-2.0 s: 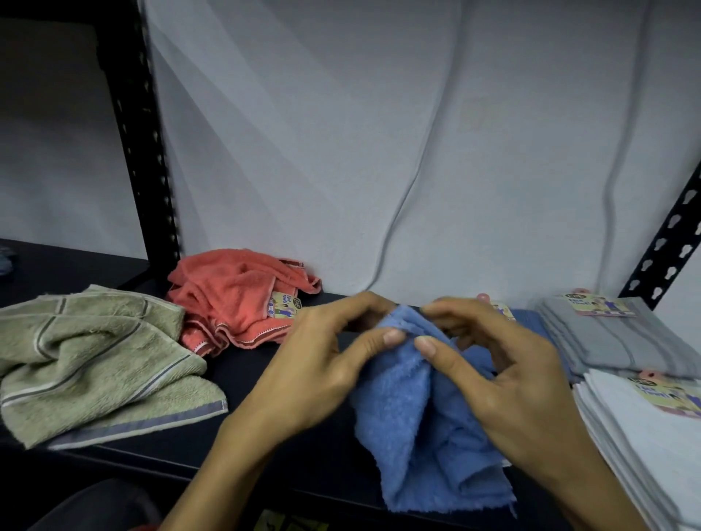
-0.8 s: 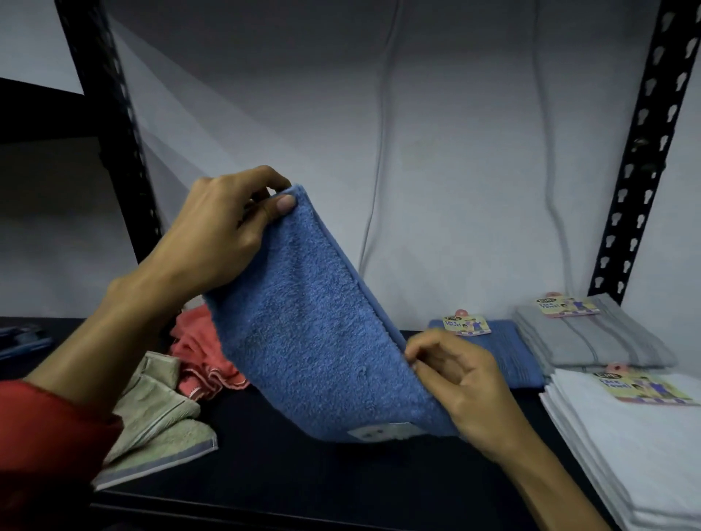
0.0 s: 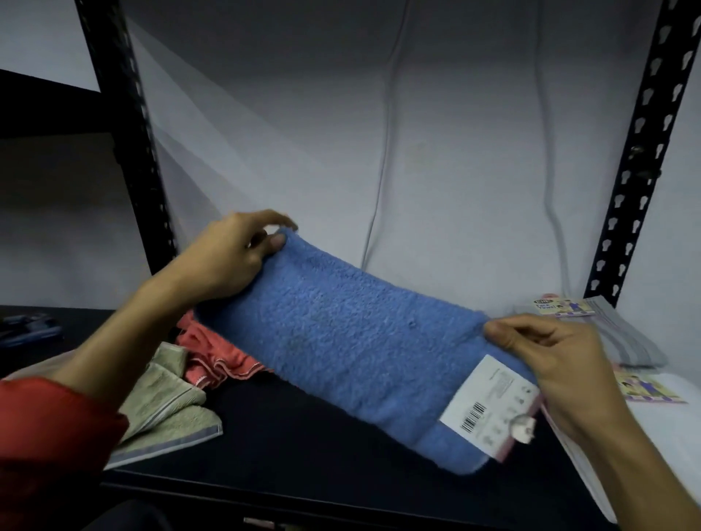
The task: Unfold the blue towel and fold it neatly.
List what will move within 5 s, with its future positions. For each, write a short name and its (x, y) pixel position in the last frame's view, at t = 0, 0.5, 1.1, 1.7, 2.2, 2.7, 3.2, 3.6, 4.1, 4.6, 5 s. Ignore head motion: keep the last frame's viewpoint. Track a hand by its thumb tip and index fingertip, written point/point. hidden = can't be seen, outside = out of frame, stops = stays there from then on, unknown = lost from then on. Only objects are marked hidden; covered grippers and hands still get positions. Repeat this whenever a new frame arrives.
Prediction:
blue face towel: (367, 348) (385, 435) (379, 436) (365, 424) (388, 431) (368, 424) (392, 432) (358, 447) (302, 436) (355, 420) (351, 411)
left hand: (282, 234)/(294, 228) (294, 358)/(295, 357) (320, 396)/(314, 364) (447, 419)/(450, 385) (327, 386)/(319, 355) (461, 422)/(462, 387) (342, 404)/(337, 364) (318, 392)/(303, 383) (264, 407)/(243, 406) (320, 421)/(306, 410) (310, 502)/(312, 462)
right hand: (486, 332)/(481, 328) (452, 385)/(472, 393) (458, 417)/(449, 381) (461, 420)/(459, 381) (467, 421)/(457, 381) (477, 418)/(469, 389) (475, 424)/(468, 385) (449, 441)/(456, 435) (371, 372)/(374, 355) (353, 403)/(365, 371) (386, 522)/(386, 470)

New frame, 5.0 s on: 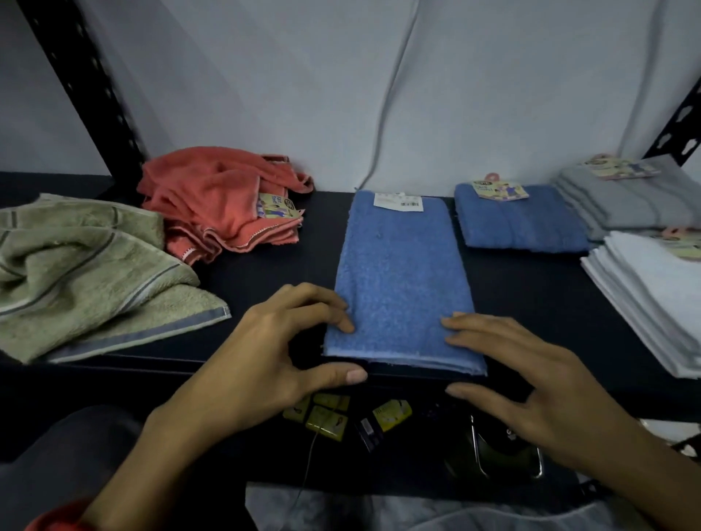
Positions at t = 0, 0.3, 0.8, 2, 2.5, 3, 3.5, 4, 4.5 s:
blue face towel: (402, 279) (414, 288) (440, 287) (423, 274) (397, 273) (418, 298) (430, 300) (427, 289) (452, 215)
left hand: (363, 376)/(356, 336) (359, 379)/(360, 347) (373, 227)/(385, 225) (404, 238)/(391, 245) (388, 255)/(379, 218) (391, 252)/(388, 225) (445, 305)/(416, 239) (470, 338)/(459, 308) (385, 142)/(417, 166)
right hand: (452, 391)/(442, 340) (488, 364)/(473, 343) (527, 238)/(507, 242) (449, 216)/(448, 223) (404, 253)/(415, 217) (444, 262)/(445, 229) (468, 286)/(456, 244) (491, 299)/(469, 256) (521, 288)/(495, 255)

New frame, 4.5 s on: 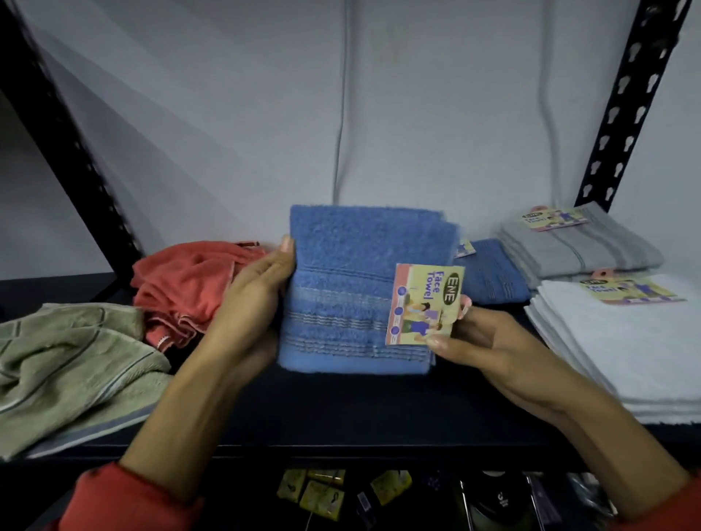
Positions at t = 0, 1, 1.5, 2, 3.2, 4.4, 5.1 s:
blue face towel: (364, 290) (392, 374) (378, 389) (422, 381) (478, 216) (455, 246) (426, 256)
left hand: (296, 240)/(332, 253) (391, 320)/(389, 308) (386, 352)/(354, 310) (392, 299)/(370, 300) (430, 202)/(417, 211) (446, 249)/(431, 235) (373, 323)/(368, 296)
right hand: (432, 350)/(413, 320) (427, 312)/(426, 326) (423, 361)/(449, 307) (449, 338)/(451, 305) (503, 208)/(508, 214) (465, 255)/(475, 236) (449, 259)/(460, 258)

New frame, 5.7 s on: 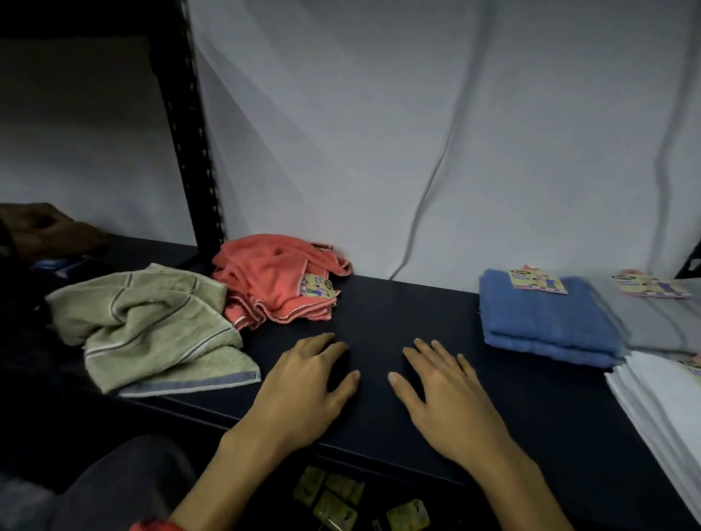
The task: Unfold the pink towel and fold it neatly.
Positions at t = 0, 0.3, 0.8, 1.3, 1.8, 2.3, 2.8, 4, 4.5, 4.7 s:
pink striped face towel: (294, 302) (309, 299) (385, 326) (474, 374) (437, 402) (421, 397) (442, 368) (430, 335) (444, 361) (455, 356)
pink striped face towel: (266, 268) (266, 268) (305, 305) (396, 355) (333, 321) (290, 292) (301, 281) stops
left hand: (359, 369)/(350, 337) (316, 308)/(308, 299) (410, 314)/(411, 308) (381, 308)/(384, 301) (297, 257)/(292, 275) (321, 273)/(310, 272) (462, 323)/(452, 325) (258, 271)/(255, 268) (407, 272)/(390, 317) (456, 326)/(470, 345)
right hand: (393, 371)/(403, 341) (396, 371)/(403, 342) (410, 350)/(420, 316) (529, 310)/(518, 301) (491, 351)/(501, 329) (488, 354)/(501, 335) (535, 321)/(514, 300) (633, 322)/(627, 330) (569, 347)/(544, 321) (508, 363)/(495, 347)

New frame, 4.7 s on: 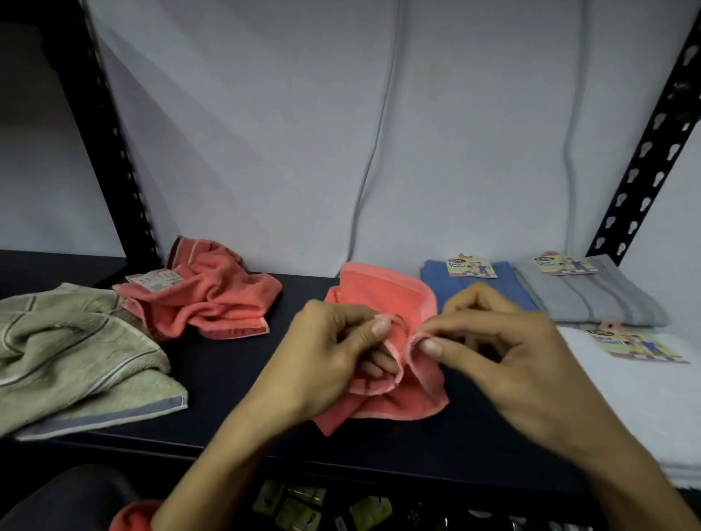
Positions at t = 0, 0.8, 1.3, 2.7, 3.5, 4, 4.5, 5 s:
pink striped face towel: (383, 350) (375, 354) (335, 325) (355, 233) (340, 305) (380, 336) (383, 338) (383, 342)
left hand: (383, 320)/(398, 338) (385, 308)/(377, 336) (255, 246)/(273, 265) (316, 88)/(318, 87) (294, 166)/(309, 157) (404, 258)/(409, 241) (404, 256)/(403, 240) (341, 344)/(345, 322)
right hand: (427, 352)/(413, 338) (400, 339)/(424, 321) (426, 358)/(428, 355) (376, 311)/(416, 322) (387, 352)/(342, 313) (416, 276)/(421, 261) (428, 265)/(435, 259) (432, 277)/(420, 262)

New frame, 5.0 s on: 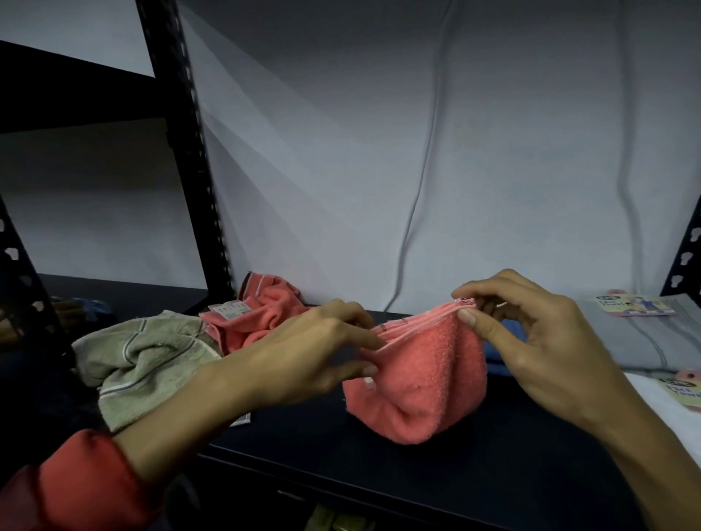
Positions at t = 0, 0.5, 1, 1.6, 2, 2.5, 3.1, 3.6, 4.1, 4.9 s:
pink striped face towel: (418, 374) (418, 383) (428, 429) (427, 436) (431, 430) (439, 358) (419, 302) (446, 304) (389, 349) (426, 428)
left hand: (380, 373)/(385, 353) (377, 365)/(358, 353) (369, 414)/(372, 409) (378, 455)/(382, 442) (358, 411)/(362, 414) (385, 311)/(380, 313) (379, 160)/(415, 91) (482, 101)/(467, 107) (344, 193)/(347, 184) (384, 386)/(384, 362)
right hand: (464, 315)/(453, 301) (465, 337)/(462, 330) (470, 408)/(462, 393) (464, 431)/(459, 415) (478, 397)/(479, 389) (491, 263)/(492, 252) (494, 143)/(489, 137) (493, 168)/(455, 212) (477, 389)/(461, 383) (482, 410)/(482, 383)

